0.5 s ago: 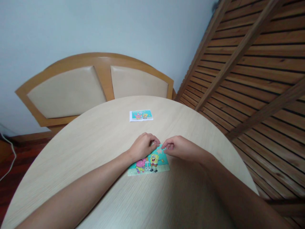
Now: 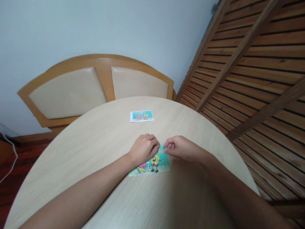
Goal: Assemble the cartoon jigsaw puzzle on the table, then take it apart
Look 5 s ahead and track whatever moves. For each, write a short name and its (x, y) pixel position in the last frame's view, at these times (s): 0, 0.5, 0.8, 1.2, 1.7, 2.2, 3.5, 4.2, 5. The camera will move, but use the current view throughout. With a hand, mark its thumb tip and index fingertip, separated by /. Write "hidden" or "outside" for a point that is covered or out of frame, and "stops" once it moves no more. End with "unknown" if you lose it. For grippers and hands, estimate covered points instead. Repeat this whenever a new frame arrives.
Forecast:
cartoon jigsaw puzzle: (150, 162) (150, 162) (150, 162) (150, 162) (150, 162) (150, 162) (146, 145) (148, 142) (149, 141)
left hand: (159, 147)/(158, 147) (159, 147)/(159, 148) (158, 146)/(159, 147) (158, 146)/(159, 148) (157, 148)/(159, 148) (157, 147)/(159, 148) (143, 155)/(140, 139) (138, 148)/(135, 135) (137, 151)/(134, 136)
right hand: (167, 152)/(164, 151) (165, 148)/(161, 150) (162, 149)/(160, 150) (165, 148)/(161, 148) (161, 150)/(160, 152) (163, 151)/(162, 152) (160, 147)/(157, 136) (154, 156)/(152, 143) (165, 150)/(166, 135)

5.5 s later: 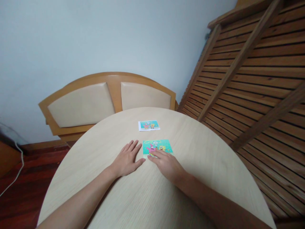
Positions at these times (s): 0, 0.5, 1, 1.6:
cartoon jigsaw puzzle: (158, 148) (178, 131) (174, 124) (174, 125)
right hand: (154, 161)/(148, 158) (176, 137)/(171, 136) (172, 133)/(168, 130) (165, 160)/(165, 146)

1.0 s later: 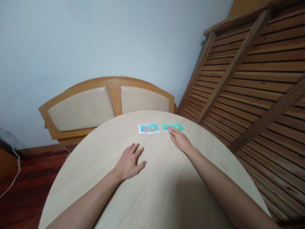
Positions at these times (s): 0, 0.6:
right hand: (172, 136)/(168, 132) (165, 163)/(165, 149)

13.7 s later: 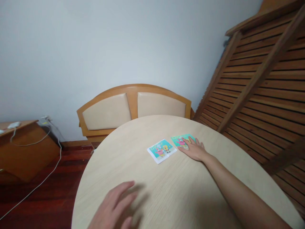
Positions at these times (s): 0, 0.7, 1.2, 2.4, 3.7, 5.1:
cartoon jigsaw puzzle: (185, 141) (178, 175) (178, 177) (173, 178) (170, 169) (170, 171)
cartoon reference picture card: (162, 151) (162, 129) stops
right hand: (179, 146)/(183, 138) (182, 192)/(178, 170) (192, 193)/(186, 165) (176, 165)/(174, 159) (171, 163)/(169, 163) (181, 172)/(177, 165)

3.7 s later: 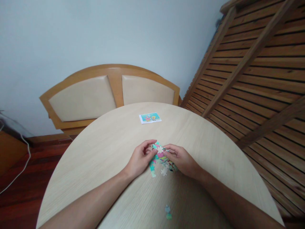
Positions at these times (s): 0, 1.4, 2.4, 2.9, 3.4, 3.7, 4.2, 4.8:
left hand: (159, 150)/(157, 143) (154, 166)/(154, 155) (149, 153)/(153, 153) (151, 160)/(153, 154) (151, 158)/(156, 152) (163, 161)/(161, 154) (155, 150)/(155, 153) (152, 162)/(152, 155)
right hand: (161, 153)/(159, 153) (171, 160)/(167, 154) (179, 156)/(174, 153) (178, 162)/(176, 163) (172, 154)/(168, 156) (167, 158)/(163, 156) (167, 158)/(165, 155) (160, 164)/(159, 158)

